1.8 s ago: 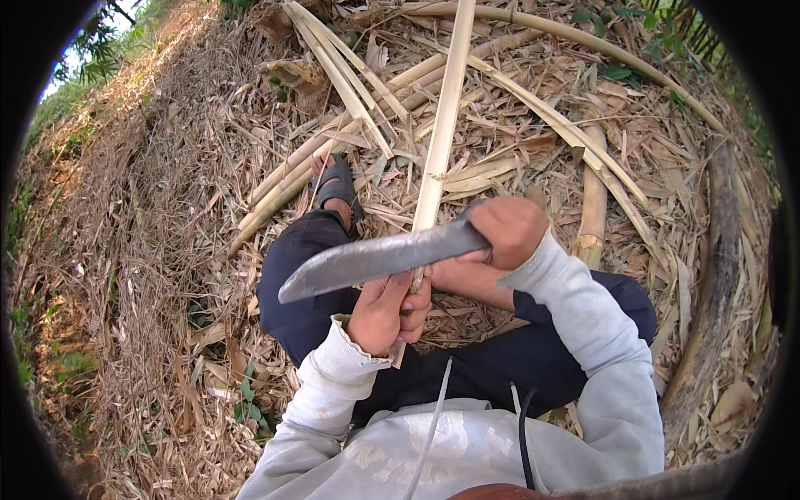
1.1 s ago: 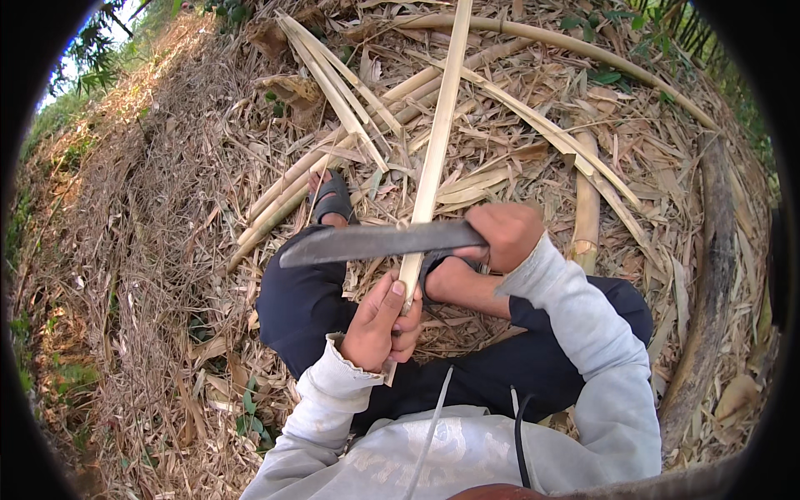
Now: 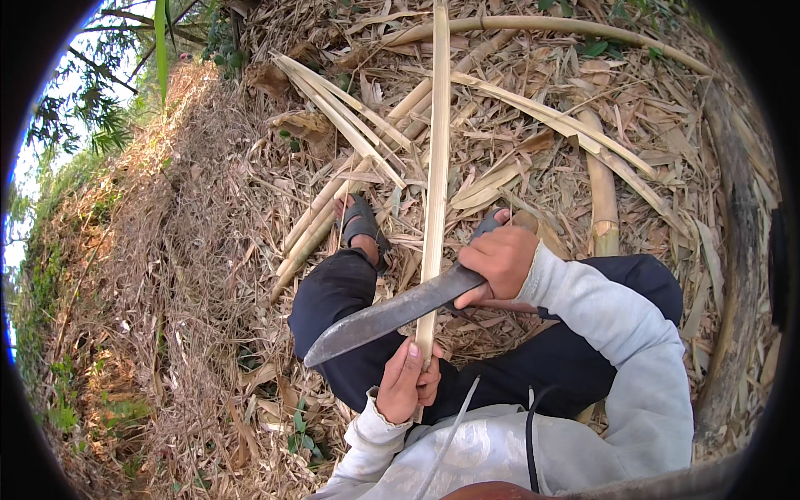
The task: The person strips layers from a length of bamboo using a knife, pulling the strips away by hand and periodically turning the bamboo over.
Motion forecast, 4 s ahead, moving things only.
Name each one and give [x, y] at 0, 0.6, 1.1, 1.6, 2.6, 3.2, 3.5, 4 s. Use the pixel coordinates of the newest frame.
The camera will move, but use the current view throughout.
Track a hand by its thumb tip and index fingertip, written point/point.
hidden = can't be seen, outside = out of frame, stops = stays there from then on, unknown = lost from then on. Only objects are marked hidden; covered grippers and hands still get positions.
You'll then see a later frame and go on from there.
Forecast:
dark machete with wooden handle: [431, 295] [435, 207] [421, 230] [451, 169] [454, 180] [442, 283] [429, 245] [443, 254]
long split bamboo strip: [439, 169] [394, 171] [428, 172] [467, 172] [461, 196] [447, 217] [446, 210] [438, 207]
left hand: [417, 340]/[438, 353] [409, 349]/[421, 366] [418, 363]/[426, 381] [413, 375]/[425, 390] [448, 272]/[463, 291] [438, 290]/[445, 314] [433, 292]/[439, 323] [431, 297]/[438, 324]
right hand: [459, 302]/[476, 262] [470, 228]/[493, 211] [463, 236]/[486, 221] [465, 219]/[486, 224] [467, 246]/[477, 242] [467, 276]/[498, 241] [465, 267]/[494, 240] [470, 268]/[501, 229]

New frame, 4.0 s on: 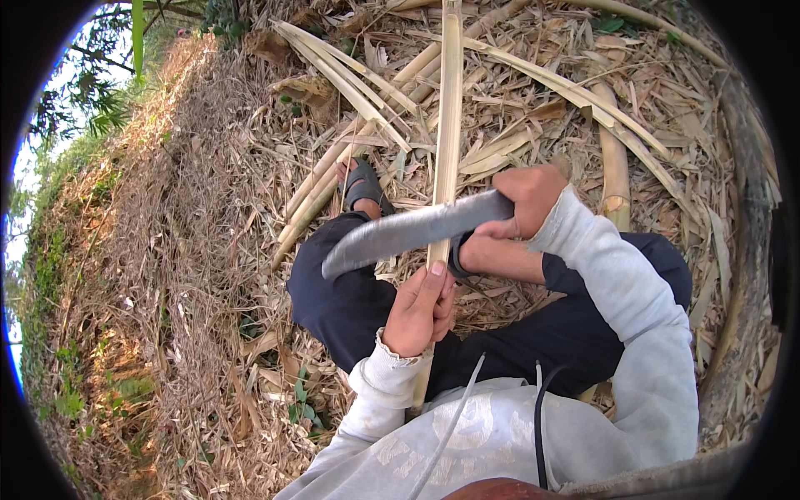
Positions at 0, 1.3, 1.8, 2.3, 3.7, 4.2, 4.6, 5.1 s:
dark machete with wooden handle: [450, 219] [437, 219] [433, 199] [504, 85] [456, 150] [435, 212] [452, 157] [444, 197]
long split bamboo strip: [446, 169] [448, 196] [435, 224] [436, 239] [456, 215] [447, 227] [436, 225] [430, 231]
left hand: [437, 264]/[443, 292] [429, 301]/[436, 331] [421, 322]/[427, 351] [412, 342]/[416, 371] [454, 220]/[466, 249] [447, 235]/[452, 257] [438, 232]/[443, 257] [433, 242]/[439, 267]
right hand: [478, 235]/[512, 196] [470, 242]/[506, 208] [471, 214]/[495, 193] [524, 111]/[543, 131] [481, 189]/[507, 175] [465, 219]/[499, 197] [480, 175]/[509, 172] [474, 198]/[506, 182]

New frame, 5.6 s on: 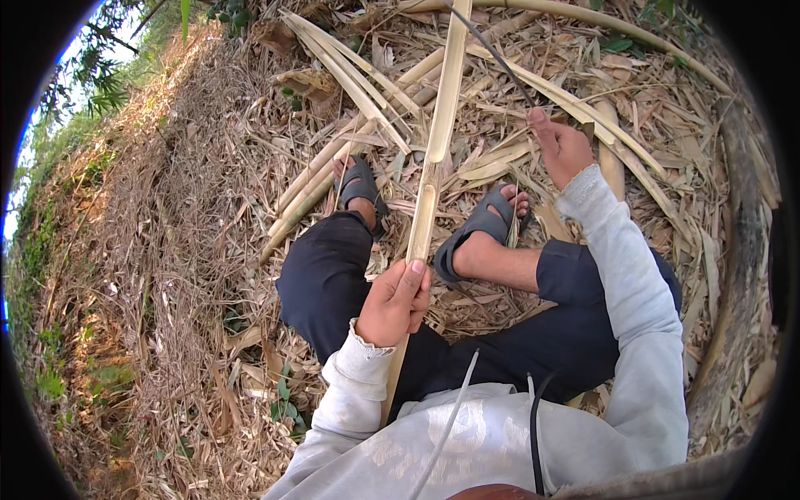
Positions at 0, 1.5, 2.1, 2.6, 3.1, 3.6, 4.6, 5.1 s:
dark machete with wooden handle: [510, 75] [422, 257] [434, 198] [453, 162] [455, 190] [437, 242] [460, 169] [539, 56]
long split bamboo strip: [419, 244] [430, 235] [428, 247] [430, 249] [435, 245] [427, 254] [436, 267] [412, 224]
left hand: [416, 259]/[425, 286] [415, 257]/[430, 285] [411, 265]/[430, 297] [411, 270]/[430, 302] [415, 272]/[434, 304] [410, 274]/[429, 303] [415, 291]/[434, 323] [391, 244]/[418, 293]
right hand: [527, 119]/[535, 148] [448, 273]/[481, 243] [464, 220]/[494, 216] [483, 181]/[515, 185] [487, 207]/[522, 188] [465, 245]/[500, 218] [492, 166]/[523, 167] [545, 85]/[534, 131]

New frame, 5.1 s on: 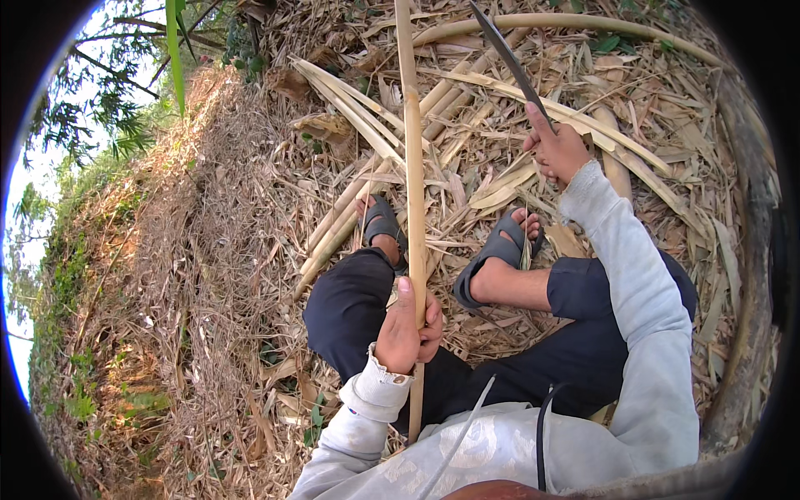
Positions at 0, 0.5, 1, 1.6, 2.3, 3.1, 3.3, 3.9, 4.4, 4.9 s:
dark machete with wooden handle: [521, 77] [556, 92] [518, 124] [458, 189] [467, 181] [459, 180] [488, 126] [525, 87] [563, 92] [623, 81]
long split bamboo strip: [418, 256] [471, 260] [465, 287] [444, 294] [435, 296] [438, 316] [434, 314] [437, 314] [497, 242] [521, 226]
left hand: [399, 276]/[428, 319] [426, 302]/[439, 351] [435, 240]/[476, 255] [449, 269]/[450, 295] [446, 281]/[446, 302] [443, 298]/[450, 318] [439, 297]/[449, 320] [424, 288]/[442, 332] [446, 245]/[506, 281] [449, 335]/[457, 375]
right hand: [530, 106]/[530, 152] [529, 105]/[531, 142] [491, 176]/[505, 195] [483, 217]/[521, 199] [490, 200]/[526, 192] [484, 206]/[516, 204] [507, 151]/[533, 165] [529, 109]/[539, 153] [530, 100]/[547, 123] [595, 65]/[590, 85]

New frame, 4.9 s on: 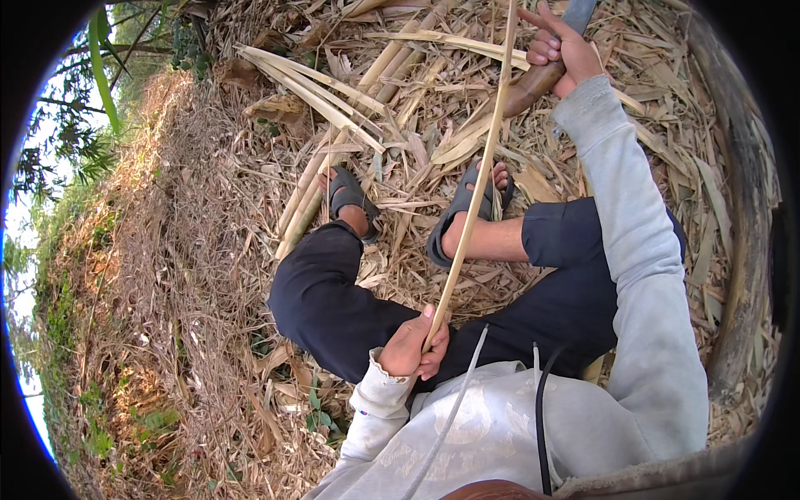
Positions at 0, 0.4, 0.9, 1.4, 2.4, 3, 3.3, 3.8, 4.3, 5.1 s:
dark machete with wooden handle: [576, 15] [395, 155] [404, 197] [400, 237] [417, 112] [423, 103] [415, 157] [427, 119] [427, 88] [451, 195]
long split bamboo strip: [482, 175] [390, 171] [399, 179] [393, 196] [398, 200] [395, 208] [403, 210] [391, 215] [321, 176] outside
left hand: [421, 299]/[437, 339] [379, 225]/[406, 240] [391, 240]/[413, 251] [385, 249]/[409, 261] [389, 257]/[412, 273] [388, 266]/[410, 282] [394, 268]/[416, 288] [384, 276]/[402, 297] [319, 194]/[343, 203] outside/[365, 37]
right hand: [544, 2]/[540, 22] [422, 178]/[456, 175] [430, 206]/[466, 185] [430, 247]/[463, 207] [444, 134]/[481, 144] [445, 131]/[484, 128] [442, 172]/[476, 143] [451, 132]/[486, 122] [432, 141]/[455, 171] [426, 240]/[421, 214]

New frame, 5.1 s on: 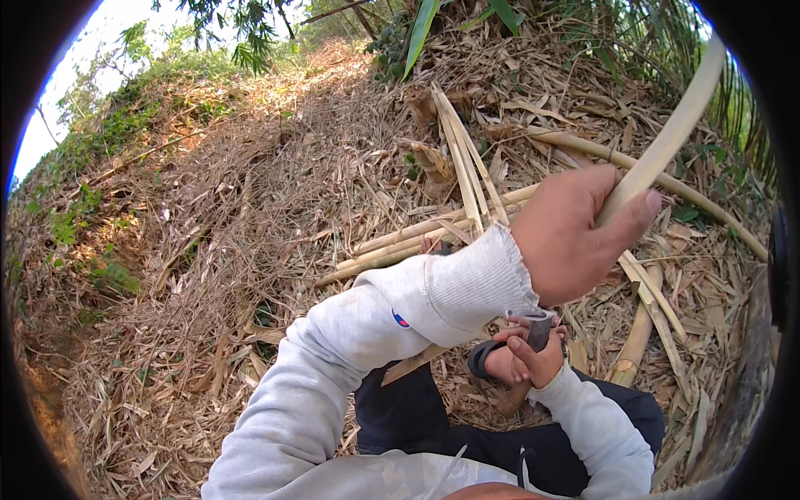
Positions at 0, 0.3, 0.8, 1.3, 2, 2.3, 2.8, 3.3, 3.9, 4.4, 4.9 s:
dark machete with wooden handle: [538, 325] [564, 275] [576, 265] [632, 221] [492, 324] [509, 313] [508, 322] [555, 262] [600, 236] [636, 234] [682, 208]
long split bamboo strip: [631, 187] [408, 130] [354, 260] [384, 339] [510, 308] [520, 301] [526, 311] [512, 303] [489, 327] [493, 305] [492, 341]
left hand: [649, 200]/[613, 226] [421, 104]/[463, 152] [403, 381]/[394, 334] [384, 359]/[362, 360] [490, 323]/[496, 344] [489, 326]/[491, 353] [494, 329]/[492, 360] [482, 328]/[481, 357] [448, 362]/[440, 391] [450, 352]/[444, 376] [422, 402]/[415, 418]
right hand: [504, 344]/[506, 325] [514, 333]/[521, 308] [531, 309]/[541, 308] [607, 255]/[613, 244] [502, 350]/[529, 320] [522, 325]/[552, 318] [521, 335]/[553, 321] [561, 285]/[575, 302] [602, 254]/[602, 277] [630, 247]/[603, 272] [653, 199]/[634, 199]

